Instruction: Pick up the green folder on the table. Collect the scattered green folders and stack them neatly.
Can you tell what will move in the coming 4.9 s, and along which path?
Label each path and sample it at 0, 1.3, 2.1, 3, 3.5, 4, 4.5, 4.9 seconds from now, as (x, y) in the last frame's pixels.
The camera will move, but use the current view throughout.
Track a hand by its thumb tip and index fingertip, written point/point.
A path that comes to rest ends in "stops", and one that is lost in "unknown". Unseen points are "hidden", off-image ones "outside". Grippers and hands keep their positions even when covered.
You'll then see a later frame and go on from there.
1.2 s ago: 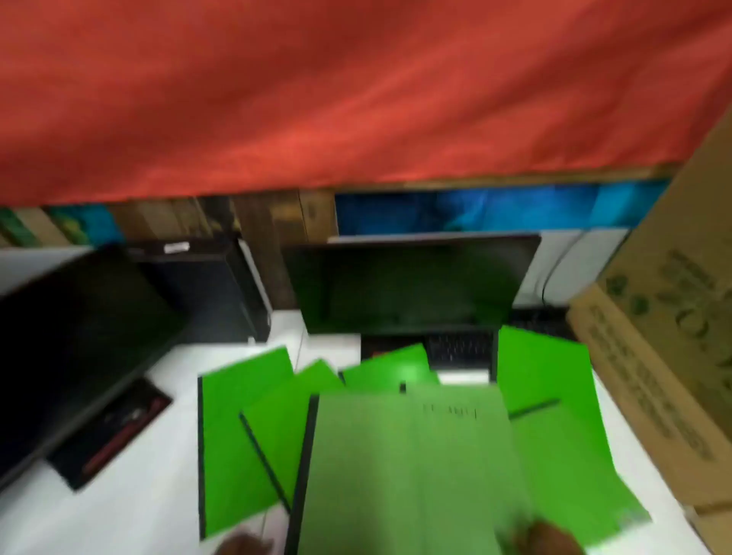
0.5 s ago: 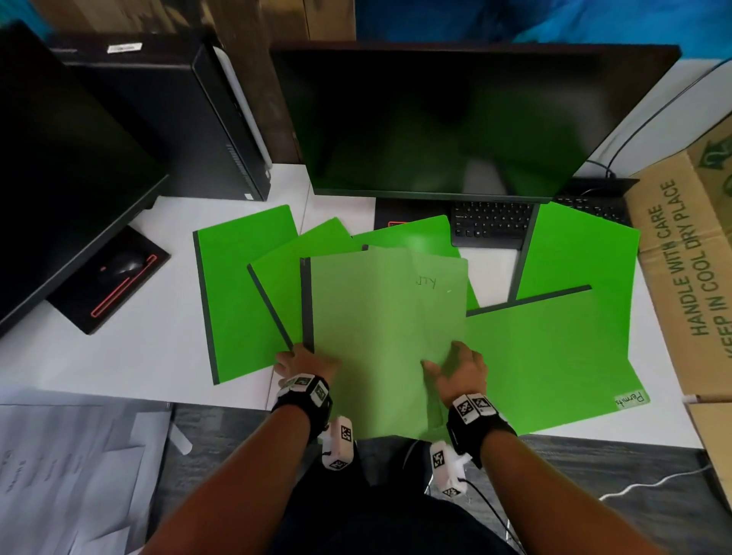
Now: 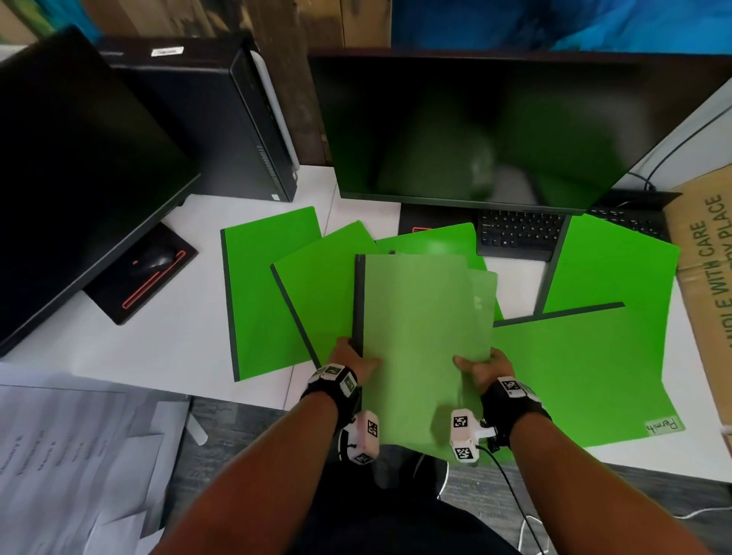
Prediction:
pale green folders: (421, 349) (424, 353) (464, 292) hidden hidden hidden hidden hidden
green folder with dark spine: (263, 292) (248, 247) (378, 234) (347, 225) (337, 221) (319, 216) (284, 212) (308, 223)
green folder with dark spine: (323, 292) (294, 320) (382, 373) (354, 364) (345, 357) (329, 348) (299, 349) (314, 360)
bright green folder: (437, 243) (437, 243) (437, 243) (437, 243) (437, 243) (436, 238) (430, 251) (492, 212)
green folder labeled Permits: (578, 375) (578, 375) (578, 375) (493, 360) (441, 339) (435, 336) (437, 364) (492, 360)
left hand: (383, 361)/(351, 346) (273, 329)/(251, 344) (331, 346)/(321, 335) (300, 340)/(300, 332) (292, 337)/(292, 333) (279, 331)/(273, 326) (245, 336)/(243, 335) (274, 341)/(274, 331)
right hand: (453, 360)/(476, 354) (453, 362)/(464, 349) (451, 339)/(470, 330) (472, 424)/(496, 372) (453, 360)/(510, 333) (455, 348)/(497, 346) (483, 371)/(491, 348) (531, 390)/(537, 362)

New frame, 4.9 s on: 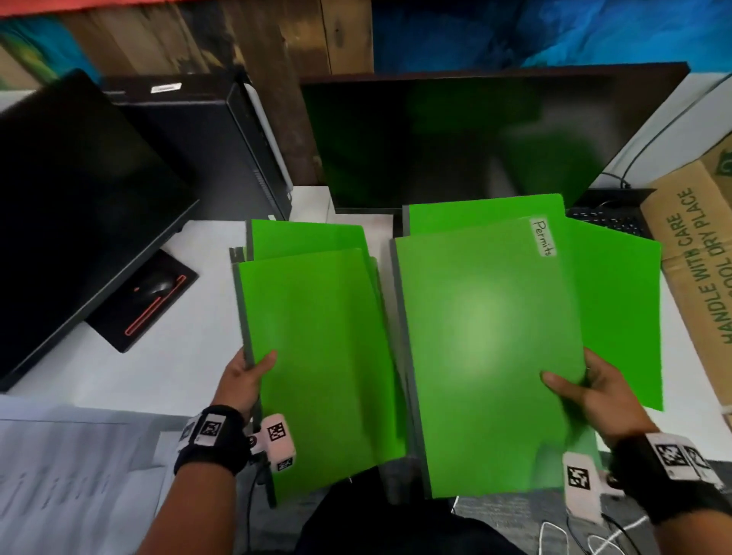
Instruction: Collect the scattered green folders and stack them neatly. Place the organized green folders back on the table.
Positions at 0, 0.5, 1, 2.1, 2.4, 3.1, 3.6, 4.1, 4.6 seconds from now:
green folder with dark spine: (323, 366) (336, 299) (327, 291) (305, 284) (313, 285) hidden hidden hidden hidden
bright green folder: (480, 215) (458, 232) (448, 219) (415, 205) (424, 198) hidden hidden hidden hidden
green folder labeled Permits: (494, 357) (413, 363) (409, 362) (387, 342) (394, 344) hidden hidden hidden hidden
bright green folder with gray spine: (615, 309) (615, 309) (615, 310) (579, 355) (586, 344) (476, 278) (465, 302) (464, 314) (454, 308)
left hand: (280, 354)/(280, 343) (343, 328)/(352, 342) (350, 340)/(350, 339) (328, 332)/(329, 324) (339, 333)/(340, 322) (383, 304)/(378, 287) (391, 288)/(367, 257) (349, 236)/(363, 235) (353, 276)/(349, 256)
right hand: (533, 381)/(537, 354) (448, 356)/(474, 338) (510, 387)/(536, 361) (607, 417)/(618, 415) (635, 437)/(635, 403) (501, 329)/(508, 304) (497, 295)/(522, 262) (500, 294)/(521, 267) (484, 315)/(505, 292)

